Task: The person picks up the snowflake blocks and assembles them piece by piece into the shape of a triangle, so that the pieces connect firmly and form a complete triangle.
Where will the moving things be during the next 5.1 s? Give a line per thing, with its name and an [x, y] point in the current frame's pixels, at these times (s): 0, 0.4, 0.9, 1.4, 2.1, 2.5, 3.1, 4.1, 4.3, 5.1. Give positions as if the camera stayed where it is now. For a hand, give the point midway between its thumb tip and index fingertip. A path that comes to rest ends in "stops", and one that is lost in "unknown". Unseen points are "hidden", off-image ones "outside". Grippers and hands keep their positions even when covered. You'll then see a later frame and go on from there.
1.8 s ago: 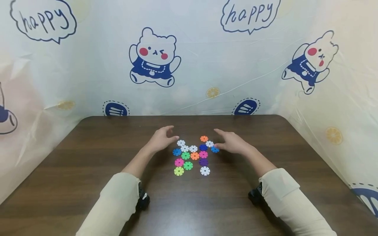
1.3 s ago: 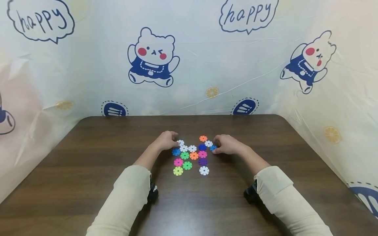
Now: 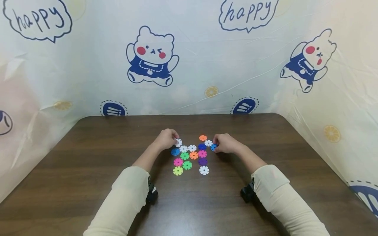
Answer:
white snowflake block: [178, 142] [179, 140] [187, 140] [196, 143] [196, 143] [197, 143] [197, 142] [194, 138] stops
light blue snowflake block: [214, 147] [214, 146] [213, 139] [206, 142] [203, 144] [203, 144] [201, 143] [201, 138] stops
left hand: [172, 141] [173, 138] [179, 139] [189, 142] [190, 144] [191, 147] [190, 145] [188, 141] stops
right hand: [209, 148] [209, 148] [206, 141] [200, 142] [197, 143] [197, 142] [195, 141] [200, 135] [201, 138] [203, 142]

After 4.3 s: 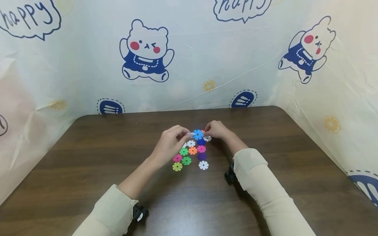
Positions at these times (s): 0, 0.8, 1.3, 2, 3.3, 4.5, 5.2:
white snowflake block: [191, 134] [189, 134] [188, 134] [184, 134] [185, 136] [182, 134] [173, 129]
light blue snowflake block: [198, 134] [196, 134] [195, 134] [190, 134] [192, 137] [189, 134] [180, 128]
white snowflake block: [207, 138] [207, 138] [208, 139] [202, 133] [200, 137] [197, 134] [189, 127]
left hand: [185, 138] [183, 137] [182, 137] [178, 137] [180, 137] [177, 134] [168, 129]
right hand: [199, 134] [201, 138] [202, 137] [199, 131] [199, 136] [194, 133] [199, 125]

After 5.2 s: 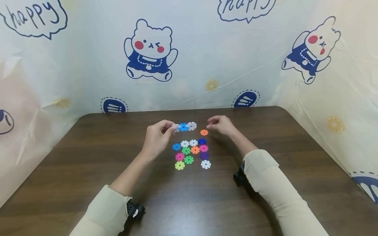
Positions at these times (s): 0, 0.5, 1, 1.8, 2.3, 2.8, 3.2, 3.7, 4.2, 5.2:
white snowflake block: [177, 128] [177, 128] [177, 129] [177, 129] [175, 131] [179, 135] [180, 136] [181, 135] [180, 134] [182, 132]
light blue snowflake block: [184, 127] [184, 128] [185, 128] [184, 129] [183, 130] [186, 135] [187, 137] [188, 136] [188, 135] [189, 132]
white snowflake block: [192, 126] [192, 127] [193, 127] [192, 128] [190, 129] [194, 135] [195, 137] [195, 137] [196, 135] [196, 131]
left hand: [171, 128] [172, 128] [172, 129] [172, 129] [170, 131] [173, 135] [175, 137] [175, 137] [175, 136] [177, 134]
right hand: [202, 124] [200, 131] [200, 132] [199, 132] [202, 135] [202, 136] [200, 136] [200, 136] [200, 130] [199, 128]

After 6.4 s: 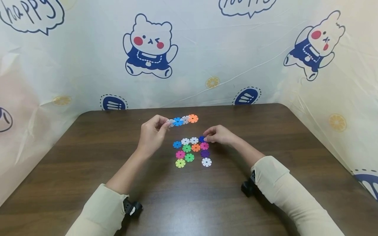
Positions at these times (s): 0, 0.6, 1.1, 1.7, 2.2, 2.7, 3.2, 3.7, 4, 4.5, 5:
white snowflake block: [171, 123] [169, 122] [169, 123] [170, 126] [173, 128] [174, 129] stops
light blue snowflake block: [178, 122] [175, 121] [176, 121] [177, 125] [180, 127] [181, 129] stops
white snowflake block: [185, 120] [183, 118] [184, 119] [184, 124] [188, 126] [189, 128] stops
orange snowflake block: [193, 119] [191, 117] [192, 118] [192, 123] [196, 126] stops
pink snowflake block: [204, 146] [205, 147] [205, 146] [207, 133] [207, 125] stops
left hand: [164, 123] [162, 122] [163, 123] [165, 126] [167, 128] [168, 130] stops
right hand: [199, 138] [200, 146] [201, 146] [204, 133] [205, 124] [204, 126] stops

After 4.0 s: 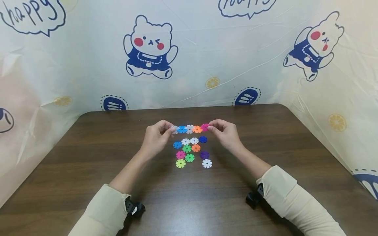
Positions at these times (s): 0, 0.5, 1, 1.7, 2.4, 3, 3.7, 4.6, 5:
white snowflake block: [175, 130] [176, 131] [176, 131] [174, 131] [175, 129] [174, 128] [174, 129] [172, 118] [167, 109]
light blue snowflake block: [182, 129] [183, 130] [183, 130] [181, 130] [183, 128] [181, 128] [182, 128] [180, 120] [174, 113]
white snowflake block: [190, 129] [191, 129] [190, 129] [188, 128] [190, 127] [189, 127] [189, 127] [187, 123] [181, 117]
orange snowflake block: [198, 129] [199, 128] [198, 128] [197, 128] [198, 125] [197, 127] [197, 127] [195, 126] [189, 122]
pink snowflake block: [205, 128] [206, 126] [205, 127] [204, 126] [205, 123] [204, 126] [205, 125] [202, 127] [195, 125]
left hand: [169, 130] [171, 131] [170, 131] [169, 131] [169, 130] [169, 128] [169, 128] [168, 118] [183, 125]
right hand: [203, 127] [203, 126] [202, 126] [201, 126] [202, 124] [201, 126] [201, 125] [196, 128] [189, 125]

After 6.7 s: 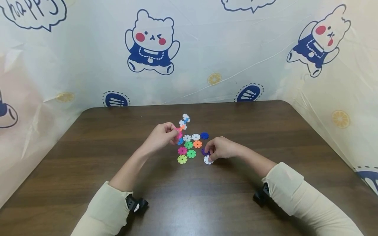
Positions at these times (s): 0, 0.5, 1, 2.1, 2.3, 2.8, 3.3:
white snowflake block: [186, 117] [192, 106] [189, 104] [176, 103] [177, 103] [181, 106] [188, 110]
light blue snowflake block: [185, 121] [189, 110] [186, 108] [178, 108] [179, 108] [183, 111] [189, 115]
white snowflake block: [183, 125] [185, 115] [184, 113] [179, 114] [180, 114] [183, 117] [189, 121]
orange snowflake block: [181, 128] [182, 120] [181, 119] [181, 119] [181, 119] [184, 123] [190, 126]
pink snowflake block: [179, 134] [179, 126] [180, 125] [181, 126] [182, 126] [185, 130] [190, 132]
white snowflake block: [209, 160] [208, 160] [209, 158] [208, 157] [210, 156] [201, 134] [200, 131]
left hand: [173, 133] [172, 126] [173, 125] [174, 126] [175, 126] [178, 129] [182, 133]
right hand: [201, 158] [199, 157] [200, 156] [201, 157] [204, 157] [199, 135] [198, 131]

